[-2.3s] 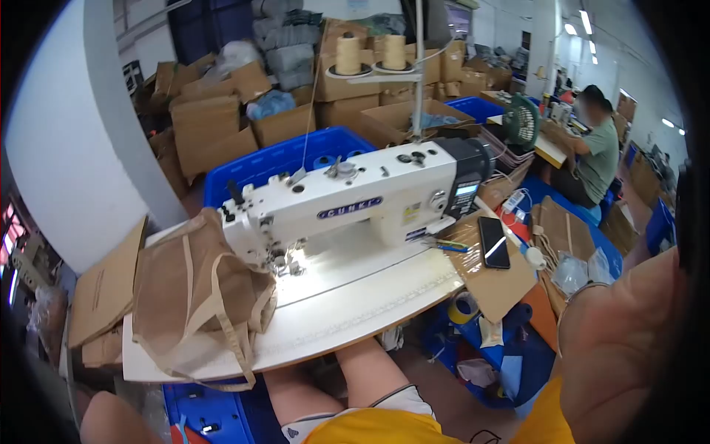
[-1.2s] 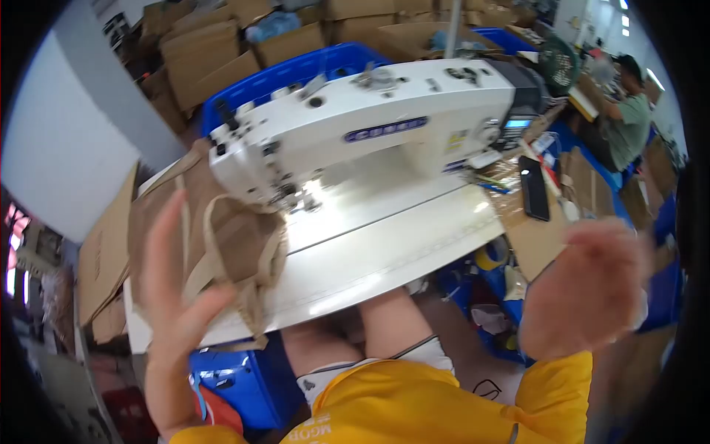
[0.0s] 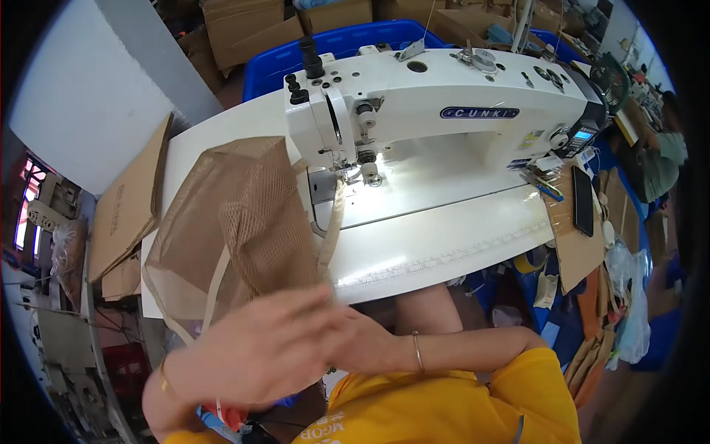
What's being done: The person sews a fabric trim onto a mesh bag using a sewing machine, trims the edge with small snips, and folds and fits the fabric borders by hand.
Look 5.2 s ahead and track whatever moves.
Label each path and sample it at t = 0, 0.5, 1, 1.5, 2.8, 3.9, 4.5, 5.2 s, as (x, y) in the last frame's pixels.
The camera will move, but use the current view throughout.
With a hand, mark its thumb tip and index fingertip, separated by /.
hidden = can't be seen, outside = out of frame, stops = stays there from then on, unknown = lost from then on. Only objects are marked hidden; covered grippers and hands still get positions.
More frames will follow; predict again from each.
brown mesh bag with beige trim: (235, 233) (235, 241) (256, 234) (255, 225) (241, 190) (239, 185) (243, 180) (231, 195)
left hand: (314, 363)/(320, 344) (310, 283)/(310, 264) (358, 292)/(359, 256) (351, 280)/(355, 248) (343, 233)/(345, 210) (350, 230)/(348, 204) (305, 261)/(303, 224) (326, 269)/(321, 247)
right hand: (327, 353)/(305, 339) (359, 340)/(347, 319) (387, 340)/(377, 322) (386, 327)/(374, 311) (375, 277)/(359, 254) (373, 264)/(361, 243) (360, 245)/(352, 227) (364, 282)/(357, 261)

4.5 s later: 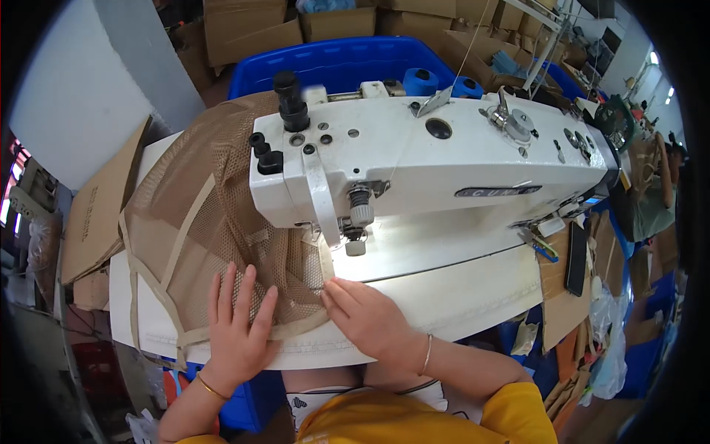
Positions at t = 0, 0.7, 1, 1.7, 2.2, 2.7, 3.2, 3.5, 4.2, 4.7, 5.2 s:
brown mesh bag with beige trim: (211, 222) (198, 245) (195, 242) (197, 225) (191, 214) (196, 219) (188, 246) (180, 247) (185, 234) (180, 229) (176, 219)
left hand: (276, 328)/(275, 295) (299, 341)/(294, 317) (311, 338)/(320, 313) (317, 314)/(325, 287) (313, 288)/(318, 262) (302, 342)/(306, 326) (278, 397)/(279, 386) (310, 353)/(325, 325) (317, 315)/(327, 281) (314, 290)/(325, 257) (315, 277)/(321, 251)
right hand: (337, 314)/(330, 294) (339, 351)/(333, 331) (343, 358)/(337, 338) (343, 338)/(336, 318) (339, 310)/(331, 292) (341, 289)/(333, 272) (340, 317)/(329, 296) (331, 368)/(327, 349) (343, 364)/(334, 344) (343, 340)/(333, 318) (341, 316)/(334, 297)

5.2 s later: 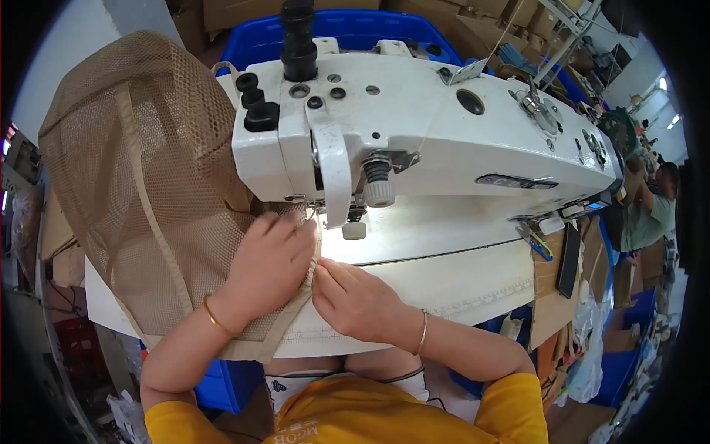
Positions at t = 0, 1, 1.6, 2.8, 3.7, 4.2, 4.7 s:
brown mesh bag with beige trim: (150, 189) (145, 190) (155, 153) (223, 12) hidden hidden hidden
left hand: (303, 258)/(311, 230) (311, 253)/(311, 226) (318, 242)/(313, 228) (242, 199)/(249, 185) (282, 223)/(280, 212) (478, 359)/(503, 354) (490, 354)/(504, 344)
right hand: (330, 302)/(323, 282) (333, 282)/(324, 261) (332, 278)/(327, 254) (443, 327)/(456, 307) (441, 327)/(456, 310) (545, 366)/(555, 358) (576, 340)/(580, 336)

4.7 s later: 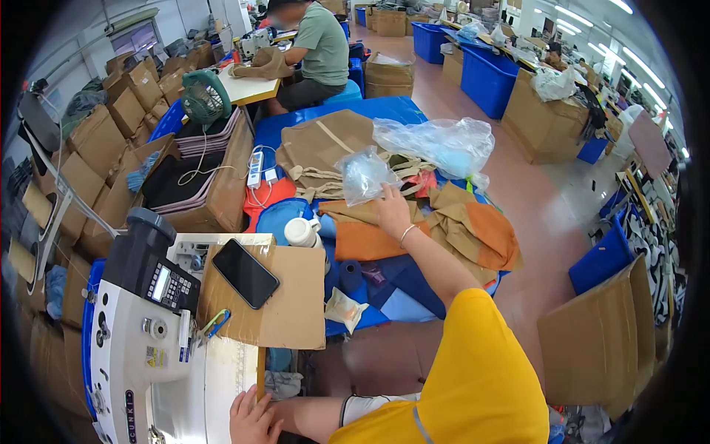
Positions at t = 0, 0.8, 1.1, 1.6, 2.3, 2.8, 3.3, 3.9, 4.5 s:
small clear plastic bag: (365, 176) (435, 168) (444, 214) (464, 230) stops
folded orange and tan fabric: (368, 231) (368, 231) (368, 231) (371, 227) (416, 149) (388, 188) (370, 244) stops
blue fabric pouch: (282, 219) (282, 219) (282, 219) (282, 219) (282, 219) (282, 219) (282, 219) (321, 164) (375, 89)
right hand: (380, 209)/(378, 201) (454, 122)/(455, 110) (452, 197)/(447, 192) (386, 244)/(385, 221) (432, 156)/(429, 151) (395, 213)/(398, 206) (306, 225)/(296, 220) (353, 149)/(340, 148) (369, 66)/(363, 67)

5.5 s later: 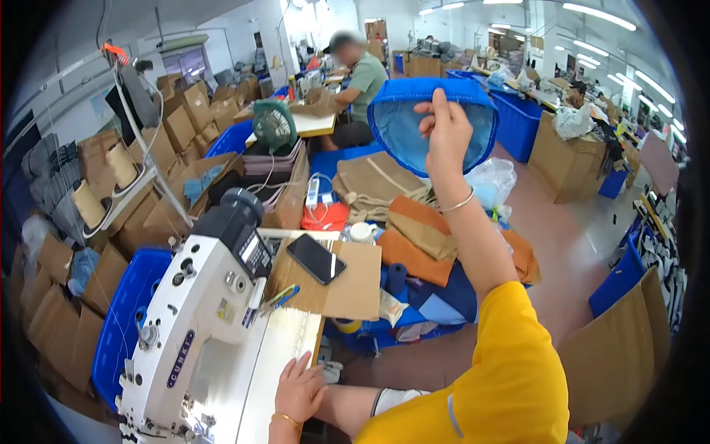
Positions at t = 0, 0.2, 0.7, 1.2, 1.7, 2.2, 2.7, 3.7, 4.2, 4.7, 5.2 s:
blue fabric pouch: (430, 124) (438, 130) (426, 168) (408, 222) (398, 206) (346, 202) (332, 224) stops
brown mesh bag with beige handles: (375, 182) (375, 182) (375, 182) (375, 182) (375, 182) (375, 182) (375, 182) (375, 182) (375, 182) (380, 180) (379, 162)
left hand: (324, 390)/(324, 384) (326, 388)/(325, 382) (323, 388)/(322, 382) (323, 387)/(321, 382) (323, 384)/(321, 382) (323, 384)/(321, 380) (325, 385)/(323, 381) (326, 379)/(325, 370) stops
right hand: (437, 94)/(424, 105) (437, 102)/(425, 119) (440, 133)/(435, 145) (439, 199)/(427, 200) (427, 191)/(414, 188) (375, 188)/(367, 188) (405, 225)/(386, 219) (427, 150)/(422, 144) (392, 205)/(392, 198) (389, 202)/(391, 202) (406, 158)/(405, 158)

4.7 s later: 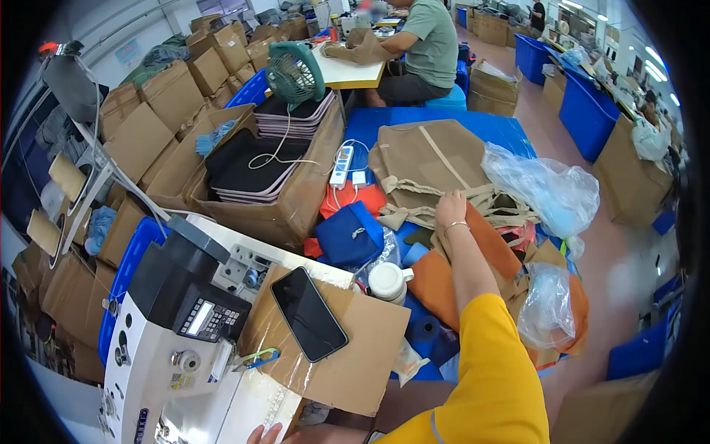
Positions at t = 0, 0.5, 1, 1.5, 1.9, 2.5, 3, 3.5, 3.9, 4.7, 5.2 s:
brown mesh bag with beige handles: (433, 166) (443, 149) (457, 129) (567, 322) hidden outside hidden outside hidden hidden hidden
right hand: (440, 205)/(443, 203) (479, 155)/(478, 154) (510, 96)/(505, 106) unknown

